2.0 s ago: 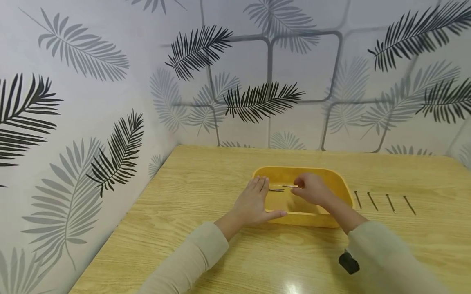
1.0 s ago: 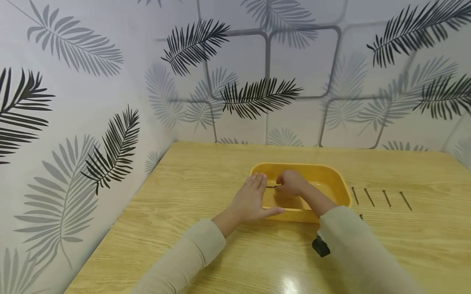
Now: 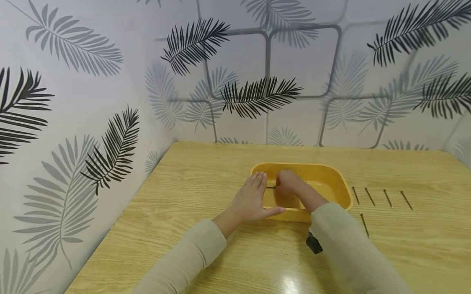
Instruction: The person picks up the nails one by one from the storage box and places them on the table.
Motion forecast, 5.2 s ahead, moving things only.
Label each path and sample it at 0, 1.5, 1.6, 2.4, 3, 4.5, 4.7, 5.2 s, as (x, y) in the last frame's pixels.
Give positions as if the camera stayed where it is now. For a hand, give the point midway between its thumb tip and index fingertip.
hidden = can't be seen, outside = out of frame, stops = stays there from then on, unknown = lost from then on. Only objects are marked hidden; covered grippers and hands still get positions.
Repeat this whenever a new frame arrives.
dark metal nail: (271, 187) (273, 188) (274, 187) (281, 180) (295, 171) (320, 163) (325, 163) (331, 163)
right hand: (276, 186) (279, 188) (280, 187) (287, 181) (299, 174) (321, 169) (324, 170) (331, 170)

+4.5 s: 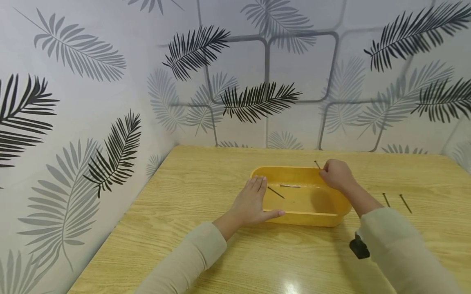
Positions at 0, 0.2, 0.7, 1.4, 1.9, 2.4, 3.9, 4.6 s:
dark metal nail: (319, 166) (323, 166) (329, 166) (339, 168) (345, 171) (351, 176) (368, 187) (369, 198)
right hand: (320, 172) (323, 173) (330, 173) (339, 175) (344, 178) (347, 183) (364, 194) (367, 203)

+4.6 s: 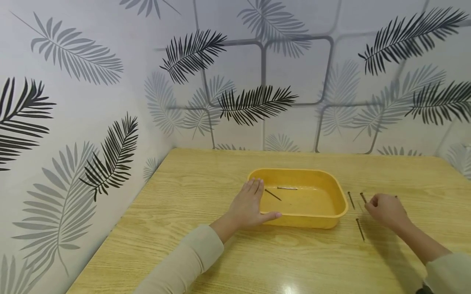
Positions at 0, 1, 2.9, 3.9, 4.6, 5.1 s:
dark metal nail: (364, 199) (374, 216) hidden (374, 230) stops
right hand: (362, 204) (370, 218) unknown

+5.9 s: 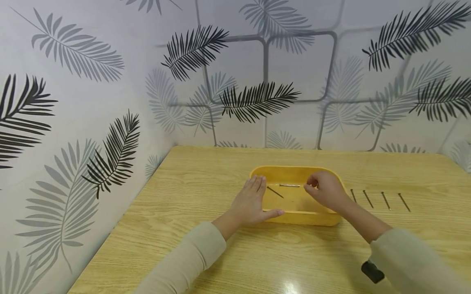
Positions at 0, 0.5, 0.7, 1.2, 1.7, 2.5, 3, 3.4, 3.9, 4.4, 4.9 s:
dark metal nail: (275, 192) (275, 192) (275, 192) (275, 192) (275, 192) (273, 192) (272, 193) (274, 193) (281, 186) (291, 180) (299, 175)
right hand: (302, 184) (294, 188) (290, 188) (281, 188) (275, 188) (278, 191) (275, 190) (277, 193) (284, 189) (294, 184) (300, 180)

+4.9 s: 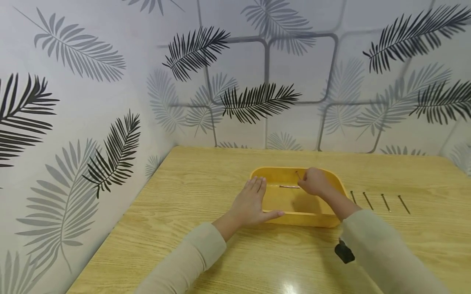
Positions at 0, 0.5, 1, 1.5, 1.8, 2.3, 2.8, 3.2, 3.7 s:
dark metal nail: (299, 176) (307, 172) (317, 171) (329, 170) (335, 171) (347, 173) (356, 177) (364, 183) (372, 189)
right hand: (301, 181) (308, 178) (316, 177) (327, 177) (331, 179) (344, 180) (352, 184) (360, 190) (366, 196)

